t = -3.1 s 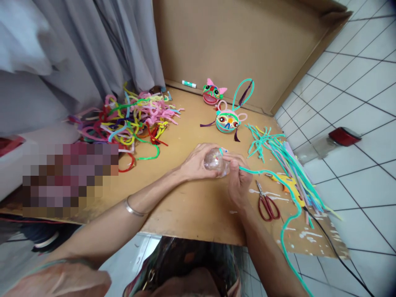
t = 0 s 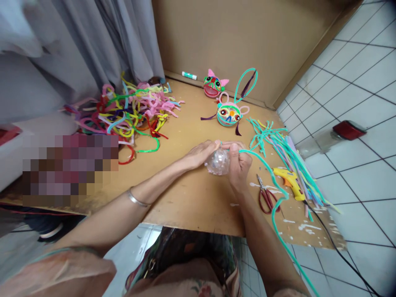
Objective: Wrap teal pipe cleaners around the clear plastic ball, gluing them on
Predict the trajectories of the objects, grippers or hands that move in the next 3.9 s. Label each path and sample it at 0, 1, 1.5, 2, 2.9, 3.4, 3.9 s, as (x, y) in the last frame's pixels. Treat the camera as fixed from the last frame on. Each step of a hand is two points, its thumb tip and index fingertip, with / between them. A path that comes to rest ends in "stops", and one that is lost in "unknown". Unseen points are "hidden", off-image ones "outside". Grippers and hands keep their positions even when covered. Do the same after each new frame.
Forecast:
clear plastic ball: (219, 162) (219, 162) (224, 159) (222, 154) (217, 151) (218, 151) (214, 150)
long teal pipe cleaner: (283, 195) (284, 193) (287, 191) (275, 199) (273, 189) (279, 189) (263, 193)
right hand: (234, 146)/(220, 150) (235, 146)/(219, 150) (245, 143)/(227, 146) (239, 151)/(227, 146) (243, 154)/(225, 154) (266, 151)/(255, 139) (238, 150)/(233, 144)

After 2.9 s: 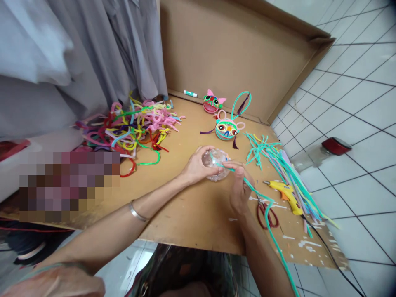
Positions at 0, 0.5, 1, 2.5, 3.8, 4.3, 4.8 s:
clear plastic ball: (216, 164) (217, 164) (213, 163) (219, 166) (228, 159) (218, 160) (222, 165)
long teal pipe cleaner: (270, 203) (276, 203) (266, 209) (248, 242) stops
left hand: (221, 169)/(215, 150) (220, 175)/(215, 147) (215, 167)/(210, 147) (223, 176)/(221, 150) (216, 168)/(213, 138) (223, 176)/(217, 145) (223, 183)/(221, 145)
right hand: (240, 168)/(224, 168) (261, 165)/(251, 154) (236, 163)/(231, 157) (229, 162)/(227, 152) (216, 170)/(240, 157) (224, 171)/(235, 159) (215, 173)/(228, 149)

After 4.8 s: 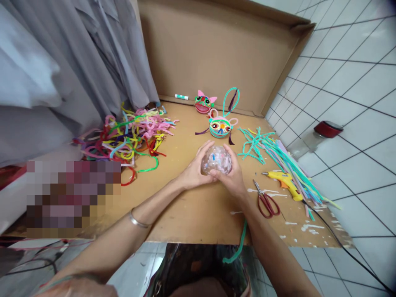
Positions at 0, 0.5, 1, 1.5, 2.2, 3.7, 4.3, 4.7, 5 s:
clear plastic ball: (217, 162) (216, 161) (216, 159) (221, 161) (218, 161) (219, 161) (219, 160) (215, 159) (199, 148)
left hand: (219, 179)/(214, 143) (220, 180)/(219, 148) (218, 173)/(220, 148) (214, 167)/(217, 154) (211, 160)/(207, 157) (204, 156)/(202, 164) (206, 157)/(204, 148) (208, 156)/(208, 144) (204, 153)/(189, 133)
right hand: (211, 170)/(222, 146) (213, 168)/(220, 146) (220, 167)/(224, 145) (217, 165)/(228, 151) (207, 172)/(223, 151) (228, 156)/(222, 150) (228, 158)/(224, 149) (226, 156)/(224, 147) (232, 167)/(232, 156)

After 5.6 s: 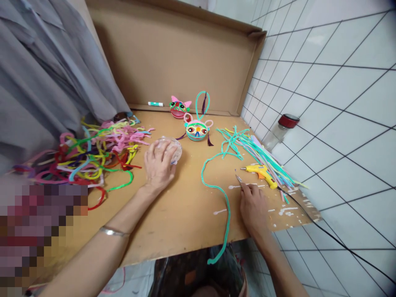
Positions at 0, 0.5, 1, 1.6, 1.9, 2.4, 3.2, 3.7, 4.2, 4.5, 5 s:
long teal pipe cleaner: (228, 204) (228, 204) (231, 205) (233, 205) (216, 199) (221, 200) (188, 205) (176, 197) (183, 188) (179, 193) (159, 210)
red-handled scissors: (245, 186) (252, 191) stops
bunch of short teal pipe cleaners: (232, 142) (232, 142) (232, 142) (232, 142) (232, 142) (232, 142) (232, 142) (228, 137) (235, 134) (233, 131) (228, 138)
left hand: (173, 163)/(175, 147) (172, 162)/(174, 145) (173, 162)/(176, 148) (174, 163)/(174, 147) (172, 161)/(172, 146) (173, 163)/(175, 148) (187, 164)/(188, 160) (187, 165)/(187, 162) (192, 166)/(191, 162) (190, 164)/(190, 162) (195, 172)/(198, 177)
right hand: (245, 192)/(240, 184) (224, 176)/(217, 171) (208, 167)/(206, 165) (207, 160)/(202, 157) (215, 157)/(210, 153) (213, 158)/(207, 155) (200, 162)/(194, 161) (218, 143)/(217, 141) (230, 141)/(229, 141) (228, 135)/(225, 137) (198, 152)/(199, 163)

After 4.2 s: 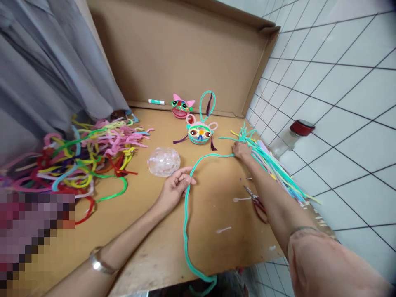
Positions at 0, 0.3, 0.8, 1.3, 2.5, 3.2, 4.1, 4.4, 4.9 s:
clear plastic ball: (164, 162) (164, 162) (164, 162) (164, 162) (164, 162) (164, 162) (184, 176) (191, 182) (188, 183)
long teal pipe cleaner: (186, 221) (188, 223) (179, 235) (204, 225) (218, 233) (224, 231) (224, 234) (229, 230) (230, 227)
bunch of short teal pipe cleaners: (243, 139) (242, 137) (235, 147) stops
left hand: (195, 177)/(193, 171) (193, 176)/(193, 170) (199, 185)/(201, 189) (206, 225)/(207, 234) (194, 182)/(191, 178) (166, 163)/(158, 157) unknown
right hand: (236, 145)/(235, 146) (236, 140)/(231, 142) (202, 162)/(203, 172) (217, 154)/(215, 169) (190, 190)/(188, 199) (196, 180)/(197, 183) (203, 171)/(203, 164) (208, 166)/(214, 163) (207, 165)/(214, 164)

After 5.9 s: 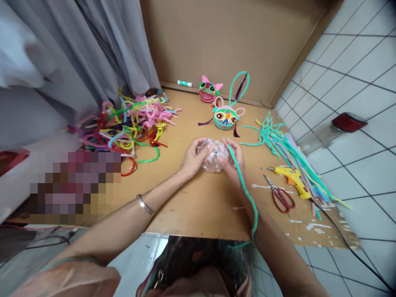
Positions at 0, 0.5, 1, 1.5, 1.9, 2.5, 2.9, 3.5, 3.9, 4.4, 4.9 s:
clear plastic ball: (215, 156) (215, 153) (217, 152) (216, 154) (214, 151) (215, 150) (213, 148) (214, 150) (213, 149) (222, 151) (219, 156)
long teal pipe cleaner: (252, 202) (251, 203) (258, 201) (245, 206) (247, 206) (249, 206) (249, 209) (242, 206) (251, 205) (262, 197) (259, 200)
left hand: (212, 145)/(209, 143) (200, 135)/(215, 146) (213, 146)/(215, 138) (214, 149)/(215, 141) (220, 156)/(210, 137) (223, 163)/(212, 137) (215, 150)/(206, 135) (222, 159)/(209, 135) (218, 163)/(218, 141) (215, 169)/(236, 165) (221, 161)/(216, 147)
right hand: (218, 158)/(227, 142) (213, 163)/(228, 141) (227, 154)/(234, 142) (228, 155)/(232, 148) (229, 153)/(234, 150) (230, 153)/(235, 149) (233, 152)/(240, 148) (231, 154)/(233, 151) (231, 151)/(236, 148) (237, 150)/(233, 145) (227, 153)/(234, 146)

